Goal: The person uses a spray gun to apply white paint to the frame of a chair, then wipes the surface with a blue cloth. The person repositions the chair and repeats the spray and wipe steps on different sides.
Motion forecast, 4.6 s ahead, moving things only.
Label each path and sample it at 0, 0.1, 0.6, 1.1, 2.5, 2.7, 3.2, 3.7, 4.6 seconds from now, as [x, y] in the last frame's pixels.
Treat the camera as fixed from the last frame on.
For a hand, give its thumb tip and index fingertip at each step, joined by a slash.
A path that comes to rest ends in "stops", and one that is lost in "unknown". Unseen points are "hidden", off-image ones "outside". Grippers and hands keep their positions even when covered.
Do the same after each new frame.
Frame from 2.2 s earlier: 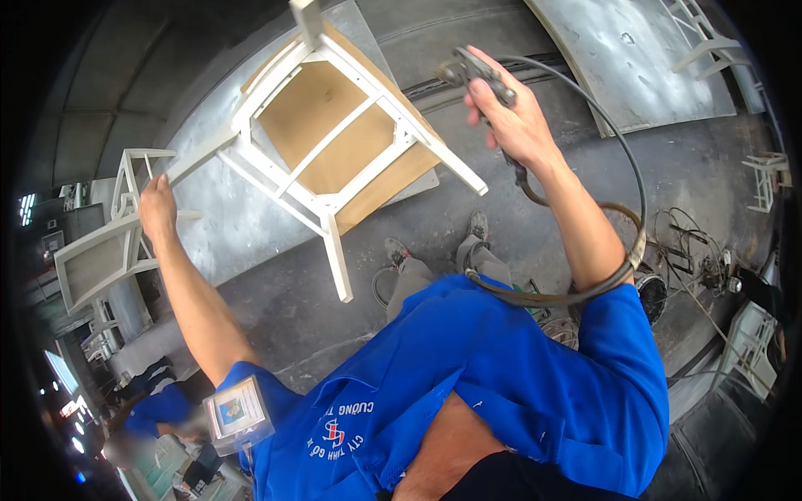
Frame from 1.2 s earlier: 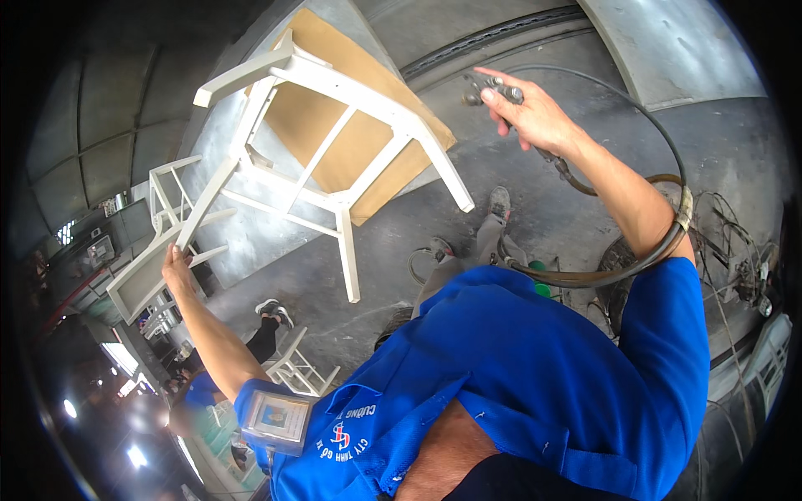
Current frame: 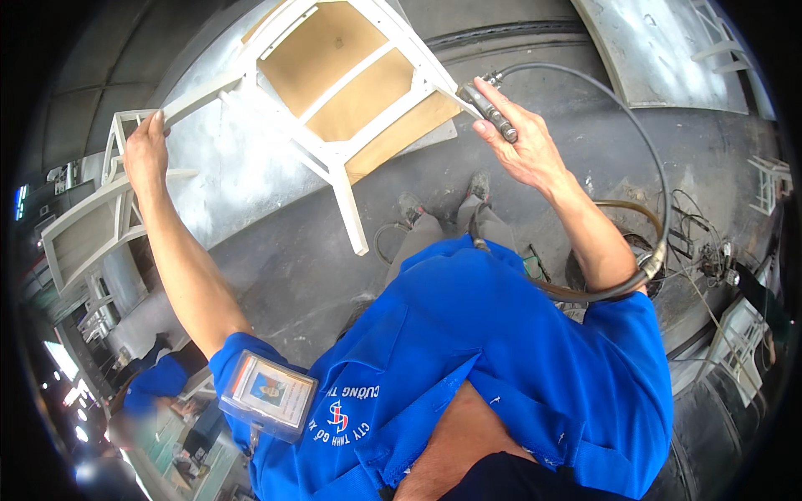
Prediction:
white wooden chair with cane back: [332, 88] [338, 85] [347, 82] [356, 82] [335, 81] [329, 81] [328, 88] [324, 94] [365, 76]
metal spray gun with hose: [486, 108] [482, 115] [474, 147] [397, 54] [645, 50] [620, 30] [642, 105] [471, 29] [481, 251]
left hand: [157, 111]/[154, 113] [161, 107]/[159, 107] [174, 92]/[174, 93] [183, 89]/[188, 99] [163, 113]/[161, 113] [160, 118]/[157, 120] [154, 125]/[156, 126] [169, 93]/[165, 97] [175, 118]/[186, 104]
right hand: [475, 125]/[477, 83] [469, 129]/[475, 91] [456, 159]/[471, 115] [365, 72]/[385, 20] [662, 42]/[625, 31] outside [654, 99]/[629, 84] [445, 17]/[438, 43] [481, 297]/[480, 185]

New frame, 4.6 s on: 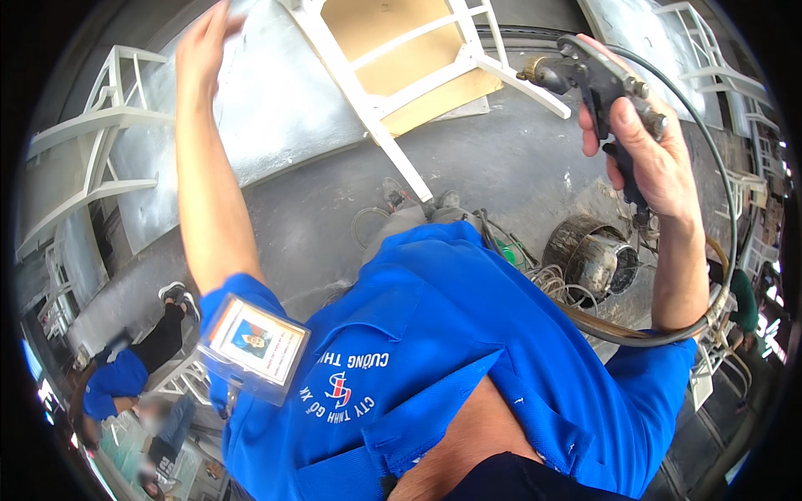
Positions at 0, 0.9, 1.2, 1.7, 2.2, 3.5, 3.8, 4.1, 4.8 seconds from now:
metal spray gun with hose: [599, 88] [602, 57] [599, 83] [501, 137] [514, 155] [374, 212] [342, 182] [304, 158] [308, 174]
left hand: [223, 7]/[229, 8] [319, 265]/[319, 263] [331, 276]/[330, 275] [320, 295]/[317, 291] [310, 293]/[306, 291] [289, 286]/[289, 282] [243, 279]/[245, 278] stops
right hand: [619, 103]/[585, 53] [587, 27]/[572, 38] [587, 82]/[584, 54] [491, 147]/[491, 121] [503, 159]/[511, 132] [360, 242]/[359, 181] [325, 196]/[343, 159] [289, 169]/[305, 131] [295, 184]/[312, 150]

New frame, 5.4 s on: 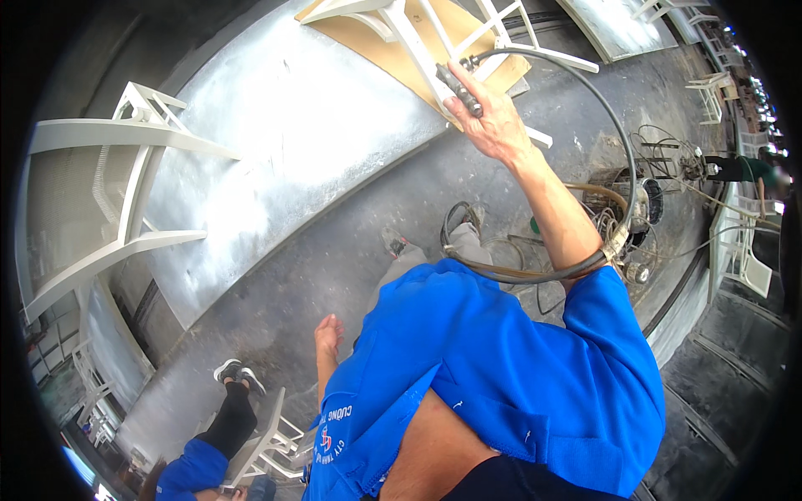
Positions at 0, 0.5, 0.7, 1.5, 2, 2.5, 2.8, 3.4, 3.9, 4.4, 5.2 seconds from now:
metal spray gun with hose: [459, 88] [490, 125] [491, 81] [491, 133] [540, 102] [567, 9] [603, 35] [604, 33] [554, 78] [573, 78] [582, 38]
left hand: [333, 316]/[333, 315] [330, 313]/[331, 312] [321, 307]/[321, 306] [324, 312]/[325, 312] [330, 277]/[332, 279] [374, 231]/[369, 234] [383, 260]/[380, 263] [335, 201]/[334, 207] [325, 228]/[324, 235] [339, 182]/[335, 190] outside
right hand: [444, 101]/[452, 62] [479, 131]/[491, 106] [477, 88]/[489, 61] [478, 135]/[491, 114] [535, 109]/[539, 75] [566, 11]/outside [599, 33]/[596, 21] [598, 33]/[595, 21] [547, 71]/[547, 69] [570, 77]/[565, 68] [581, 40]/[579, 30]

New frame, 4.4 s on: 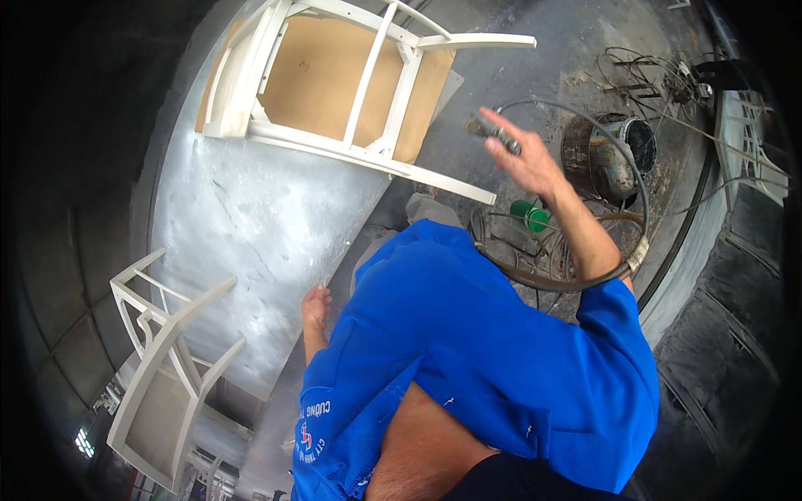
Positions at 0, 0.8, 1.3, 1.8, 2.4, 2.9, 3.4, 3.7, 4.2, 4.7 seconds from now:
white wooden chair with cane back: [326, 94] [326, 94] [326, 94] [326, 94] [326, 94] [311, 62] [281, 72] [286, 76] [239, 32] [64, 168]
metal spray gun with hose: [493, 132] [484, 87] [449, 76] [499, 183] [488, 240] [357, 185] [332, 150] [319, 132] [439, 56] hidden
left hand: [320, 286]/[321, 286] [233, 162]/[206, 139] [278, 132]/[236, 106] [300, 238]/[294, 230] [260, 174]/[268, 171] [230, 120]/[246, 122] [229, 140]/[246, 127] [229, 132]/[240, 121] [123, 70]/[125, 69] unknown
right hand: [485, 142]/[481, 112] [482, 101]/[479, 63] [439, 97]/[441, 49] [488, 216]/[479, 137] [463, 258]/[478, 172] [318, 160]/[351, 32] [293, 144]/[283, 112] [323, 102]/[321, 63] outside [296, 146]/[293, 128]

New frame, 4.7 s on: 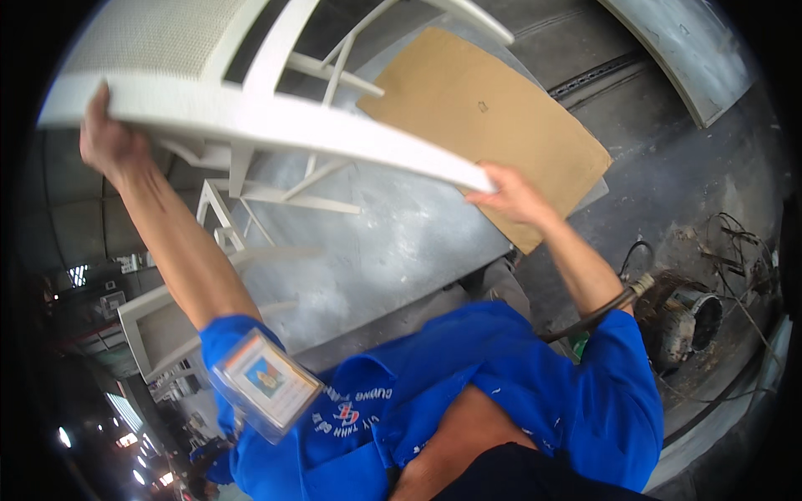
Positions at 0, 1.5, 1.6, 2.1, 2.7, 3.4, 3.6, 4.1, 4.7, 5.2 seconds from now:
white wooden chair with cane back: [251, 88] [213, 133] [211, 138] [187, 152] [220, 130] [339, 129] [371, 163] [302, 341] [165, 406] [165, 406]
brown cardboard sheet: [489, 132] [489, 132] [489, 132] [506, 139] [525, 133] [735, 274] [771, 281] hidden hidden [268, 61]
left hand: [102, 93]/[109, 82] [147, 150]/[143, 169] [145, 151]/[141, 171] [123, 192]/[125, 215] [144, 197]/[146, 206] [233, 225]/[188, 238] [366, 239]/[337, 235] [491, 106]/[453, 74] [381, 256]/[362, 242] [256, 287]/[278, 271]
right hand: [465, 199]/[467, 180] [590, 224]/[595, 238] [594, 224]/[593, 241] [563, 210]/[580, 231] [572, 215]/[573, 209] [643, 406]/[654, 401] [683, 418]/[692, 413] unknown

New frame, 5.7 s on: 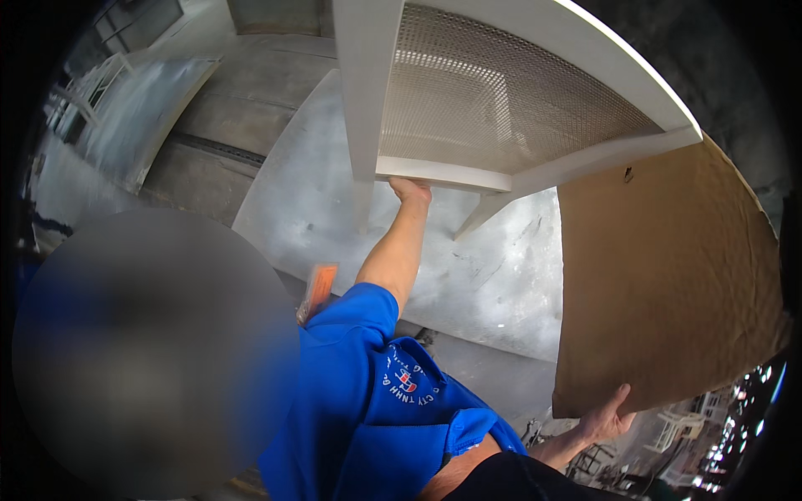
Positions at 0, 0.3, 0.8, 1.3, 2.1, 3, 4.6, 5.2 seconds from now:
white wooden chair with cane back: [451, 138] [363, 138] [296, 129] [318, 132] [307, 108] [345, 80] [595, 349] [519, 238]
metal spray gun with hose: hidden hidden hidden [409, 317] [436, 391] [401, 290] [539, 397] [583, 411]
brown cardboard sheet: [664, 276] [622, 286] [521, 225] [471, 233] [454, 235] stops
left hand: [386, 162]/[402, 152] [309, 158]/[327, 149] [256, 161]/[279, 148] [262, 155]/[290, 145] [264, 126]/[285, 114] [280, 99]/[302, 85] [465, 236]/[460, 230] [480, 180]/[472, 182]
right hand: [627, 388]/[635, 381] [564, 369]/[572, 361] [492, 303]/[499, 299] [471, 294]/[494, 330] [361, 307]/[430, 295] [371, 231]/[380, 226] [545, 399]/[547, 381] [603, 410]/[613, 402]

